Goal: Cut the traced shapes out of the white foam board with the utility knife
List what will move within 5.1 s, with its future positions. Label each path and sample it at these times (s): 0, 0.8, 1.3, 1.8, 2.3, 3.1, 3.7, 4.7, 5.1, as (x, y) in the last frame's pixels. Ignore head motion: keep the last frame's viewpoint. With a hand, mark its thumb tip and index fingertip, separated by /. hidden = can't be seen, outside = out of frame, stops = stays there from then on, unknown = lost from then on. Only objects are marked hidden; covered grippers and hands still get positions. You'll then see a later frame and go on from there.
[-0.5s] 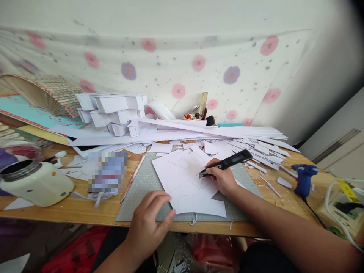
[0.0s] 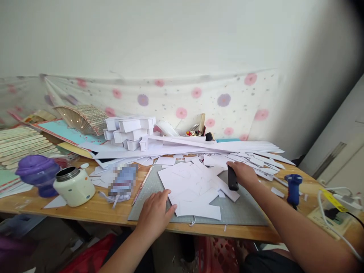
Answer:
black utility knife: (232, 177) (232, 195) stops
white foam board with traced shapes: (192, 187) (189, 186) (185, 165) stops
left hand: (172, 205)/(171, 194) (173, 208)/(173, 193) (176, 178)/(177, 177) (174, 177)/(177, 170) (171, 176)/(173, 175) (172, 179)/(175, 180) (173, 177)/(175, 173) (170, 177)/(171, 171) (169, 177)/(169, 171)
right hand: (234, 172)/(226, 167) (213, 177)/(214, 169) (211, 166)/(218, 160) (214, 161)/(220, 160) (214, 160)/(221, 162) (214, 162)/(220, 163) (215, 162)/(221, 163) (213, 163)/(219, 165) (212, 162)/(218, 165)

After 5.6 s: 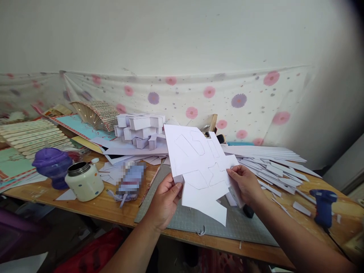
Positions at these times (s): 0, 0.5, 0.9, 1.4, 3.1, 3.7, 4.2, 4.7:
black utility knife: (249, 209) (249, 209) (249, 209) (249, 209) (250, 206) (271, 188) (268, 173) (251, 175)
white foam board with traced shapes: (200, 167) (206, 163) (199, 167) (196, 166) (182, 173) (203, 189) (209, 192) (210, 196)
small white foam offcut: (179, 187) (169, 175) stops
left hand: (185, 182)/(186, 173) (176, 181)/(176, 171) (184, 179)/(186, 176) (188, 180)/(186, 174) (166, 181)/(168, 178) (194, 189)/(197, 190) (197, 219)/(203, 212) (209, 242)/(208, 208)
right hand: (226, 169)/(233, 172) (237, 167)/(246, 169) (232, 168)/(240, 170) (232, 166)/(239, 168) (236, 198)/(231, 195) (274, 186)/(265, 181) (247, 170)/(250, 168) (234, 178)/(237, 171)

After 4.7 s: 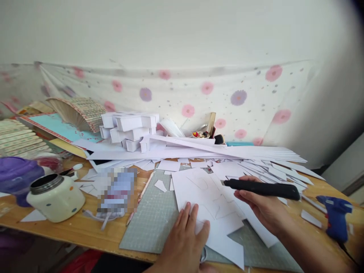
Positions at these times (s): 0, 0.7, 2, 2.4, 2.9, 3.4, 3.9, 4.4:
black utility knife: (262, 189) (258, 190) (215, 192) (212, 191) (210, 191) (212, 190) (218, 188) (221, 187)
white foam board with traced shapes: (210, 206) (210, 202) (206, 200) stops
left hand: (211, 269)/(208, 224) (205, 243)/(209, 231) (210, 257)/(215, 235) (210, 251)/(214, 234) (211, 252)/(215, 233) stops
right hand: (239, 190)/(242, 181) (239, 187)/(243, 195) (201, 190)/(205, 198) (198, 191)/(203, 197) (197, 192)/(202, 198) (198, 193)/(202, 198) (205, 190)/(208, 195) (209, 188)/(213, 193)

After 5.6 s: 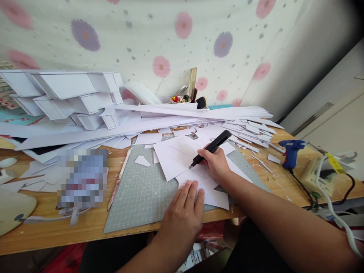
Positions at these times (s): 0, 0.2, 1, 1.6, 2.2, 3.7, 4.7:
black utility knife: (211, 148) (222, 137) (222, 159) (222, 160) (222, 163) (235, 171) (210, 169)
left hand: (197, 209)/(202, 192) (197, 217)/(202, 192) (191, 214)/(201, 192) (198, 213)/(201, 193) (190, 216)/(201, 193) (188, 217)/(201, 190) (197, 214)/(201, 198)
right hand: (199, 147)/(203, 152) (202, 143)/(208, 145) (204, 159)/(206, 157) (203, 162)/(205, 159) (201, 166)/(200, 165) (213, 176)/(213, 175) (189, 179)/(188, 173)

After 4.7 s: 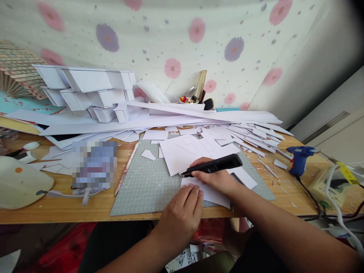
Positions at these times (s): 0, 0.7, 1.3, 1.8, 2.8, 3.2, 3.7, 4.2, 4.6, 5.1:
black utility knife: (213, 166) (214, 163) (213, 166) (215, 172) (228, 173) (252, 153) (234, 154) (248, 146) (271, 145) (260, 142)
white foam board with traced shapes: (196, 164) (196, 164) (196, 164) (196, 164) (196, 164) (196, 164) (196, 164) (194, 151) (207, 133) (208, 132)
left hand: (198, 208)/(203, 194) (188, 217)/(199, 213) (198, 213)/(201, 195) (193, 209)/(200, 195) (191, 210)/(200, 194) (193, 209)/(195, 190) (188, 190)/(190, 179) (171, 161)/(168, 163) (187, 139)/(188, 143) (191, 131)/(189, 143)
right hand: (192, 173)/(191, 168) (195, 169)/(194, 165) (193, 174)/(192, 168) (194, 178)/(192, 172) (206, 181)/(202, 176) (229, 150)/(227, 146) (228, 151)/(225, 142) (234, 139)/(232, 127) (251, 130)/(256, 118) (243, 129)/(248, 118)

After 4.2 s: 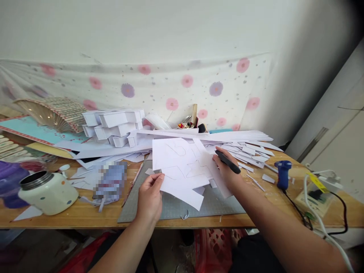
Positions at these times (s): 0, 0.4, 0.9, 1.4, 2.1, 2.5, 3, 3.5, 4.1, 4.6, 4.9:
black utility knife: (227, 162) (243, 160) (238, 158) (238, 160) (238, 161) (233, 163) stops
white foam board with traced shapes: (185, 167) (193, 153) (196, 152) (195, 153) (193, 154) (191, 151) (192, 150) (193, 152) (192, 155) stops
left hand: (165, 174)/(164, 176) (176, 157)/(178, 160) (181, 152)/(181, 160) (178, 157)/(182, 159) (179, 157)/(180, 155) (179, 154)/(180, 152) (178, 154)/(178, 153) (180, 155)/(179, 152) (184, 162)/(187, 162) stops
right hand: (215, 156)/(215, 147) (226, 149)/(230, 139) (224, 148)/(228, 139) (223, 151)/(228, 142) (222, 151)/(226, 142) (219, 152)/(223, 142) stops

